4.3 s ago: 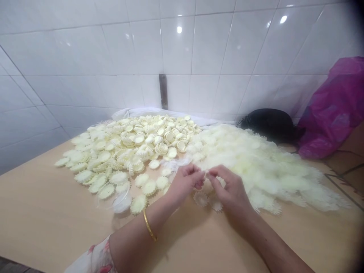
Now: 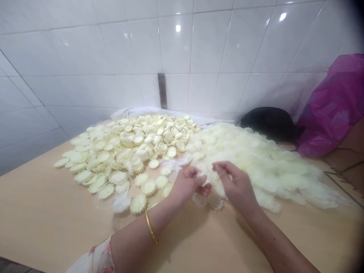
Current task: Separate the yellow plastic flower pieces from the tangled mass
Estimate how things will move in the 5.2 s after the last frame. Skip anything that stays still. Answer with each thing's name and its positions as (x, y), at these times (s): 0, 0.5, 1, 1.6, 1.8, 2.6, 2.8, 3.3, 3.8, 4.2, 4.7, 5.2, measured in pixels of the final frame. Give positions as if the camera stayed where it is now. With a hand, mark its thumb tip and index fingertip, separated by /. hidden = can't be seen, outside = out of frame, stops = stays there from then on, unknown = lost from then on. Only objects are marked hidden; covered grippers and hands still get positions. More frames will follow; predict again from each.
small stack of pale yellow flower pieces: (213, 174) (210, 176) (202, 177) (213, 174) (215, 172) (208, 177) (209, 173) (218, 172) (210, 176) (211, 170) (241, 162) (242, 158)
left hand: (211, 177)/(204, 178) (210, 171)/(199, 182) (201, 163)/(201, 174) (204, 168)/(200, 171) (210, 173)/(203, 174) (204, 179)/(200, 174) (203, 173)/(194, 173) (191, 162)/(184, 164) (205, 173)/(206, 173) (207, 173)/(203, 177) (205, 176)/(198, 163) (210, 175)/(203, 179)
right hand: (217, 167)/(213, 170) (214, 167)/(208, 173) (207, 175)/(206, 175) (217, 169)/(216, 169) (217, 167)/(218, 168) (212, 172)/(213, 168) (217, 164)/(214, 165) (215, 167)/(220, 177) (218, 174)/(207, 170) (221, 165)/(216, 161) (237, 159)/(233, 156) (244, 156)/(238, 153)

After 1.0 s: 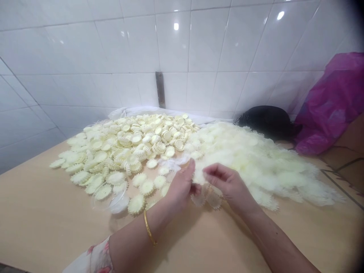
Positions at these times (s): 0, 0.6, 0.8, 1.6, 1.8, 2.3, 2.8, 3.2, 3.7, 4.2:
small stack of pale yellow flower pieces: (200, 177) (211, 173) (213, 172) (207, 176) (208, 172) (217, 171) (208, 175) (209, 170) (239, 161) (240, 157)
left hand: (199, 162)/(199, 174) (202, 167)/(198, 170) (208, 172)/(202, 173) (203, 178)/(199, 174) (201, 173)/(193, 173) (189, 161)/(183, 164) (204, 172)/(205, 173) (205, 172)/(201, 176) (204, 175)/(196, 162) (208, 175)/(202, 178)
right hand: (205, 174)/(205, 175) (215, 168)/(214, 168) (216, 166)/(216, 167) (210, 171)/(211, 167) (216, 163)/(213, 164) (213, 166)/(218, 177) (216, 173)/(206, 169) (219, 165)/(214, 160) (236, 158)/(232, 155) (242, 155)/(236, 152)

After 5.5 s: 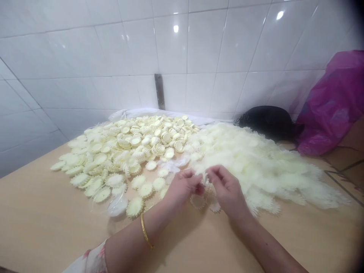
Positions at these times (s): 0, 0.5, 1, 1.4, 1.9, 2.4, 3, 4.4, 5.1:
left hand: (206, 176)/(200, 181) (206, 178)/(198, 183) (206, 179)/(204, 182) (204, 174)/(203, 181) (197, 173)/(191, 173) (201, 177)/(192, 175) (200, 174)/(192, 174) (201, 168)/(194, 183) (205, 175)/(197, 183)

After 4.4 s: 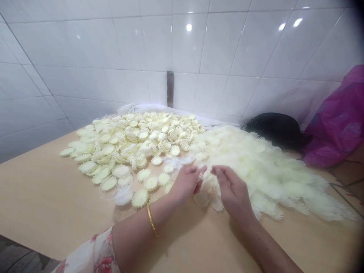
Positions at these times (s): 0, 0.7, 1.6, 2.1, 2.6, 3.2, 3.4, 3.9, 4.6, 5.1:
small stack of pale yellow flower pieces: (208, 174) (211, 182) (209, 175) (228, 170) (218, 174) (210, 172) (213, 174) (212, 175) stops
left hand: (209, 167)/(200, 181) (213, 174)/(204, 181) (213, 177)/(204, 177) (208, 171)/(200, 174) (208, 176)/(211, 178) (210, 171)/(208, 177) (208, 170)/(207, 173) (208, 170)/(202, 168) (205, 162)/(205, 171) (211, 178)/(206, 178)
right hand: (218, 171)/(212, 172) (213, 175)/(211, 180) (209, 174)/(207, 178) (235, 162)/(232, 174) (224, 169)/(220, 171) (216, 172)/(213, 171) (221, 169)/(220, 175) (221, 172)/(216, 172) (217, 175)/(215, 180) (213, 171)/(212, 169)

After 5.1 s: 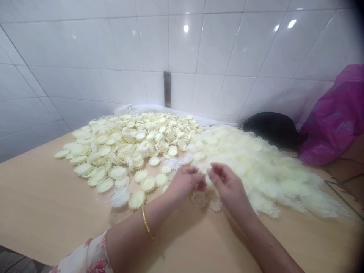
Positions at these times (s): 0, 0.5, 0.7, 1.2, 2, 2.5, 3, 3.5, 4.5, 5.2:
small stack of pale yellow flower pieces: (207, 175) (210, 176) (207, 176) (207, 176) (211, 173) (217, 171) (208, 176) (206, 175) (207, 178) (206, 179)
left hand: (208, 178)/(203, 178) (206, 174)/(202, 171) (210, 176)/(202, 177) (208, 172)/(196, 177) (210, 173)/(200, 176) (205, 175)/(199, 167) (204, 178)/(199, 166) (208, 173)/(201, 167) (208, 174)/(203, 173) (209, 180)/(202, 180)
right hand: (210, 171)/(209, 169) (211, 173)/(213, 181) (210, 171)/(214, 182) (209, 171)/(209, 174) (217, 168)/(218, 176) (220, 166)/(221, 172) (217, 173)/(217, 174) (214, 169)/(206, 171) (207, 172)/(211, 180) (208, 172)/(211, 183)

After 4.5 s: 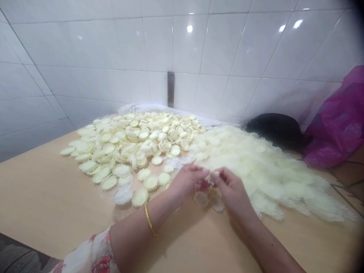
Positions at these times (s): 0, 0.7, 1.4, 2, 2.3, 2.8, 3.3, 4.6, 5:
left hand: (211, 174)/(206, 172) (212, 180)/(205, 179) (213, 183)/(206, 180) (211, 181)/(205, 180) (212, 174)/(208, 187) (216, 177)/(214, 176) (206, 172)/(205, 175) (209, 174)/(205, 177) (201, 166)/(198, 170)
right hand: (211, 172)/(214, 180) (211, 172)/(214, 183) (231, 199)/(227, 190) (210, 173)/(211, 180) (214, 171)/(219, 186) (216, 171)/(216, 184) (211, 175)/(218, 185) (213, 177)/(215, 185) (216, 174)/(218, 185)

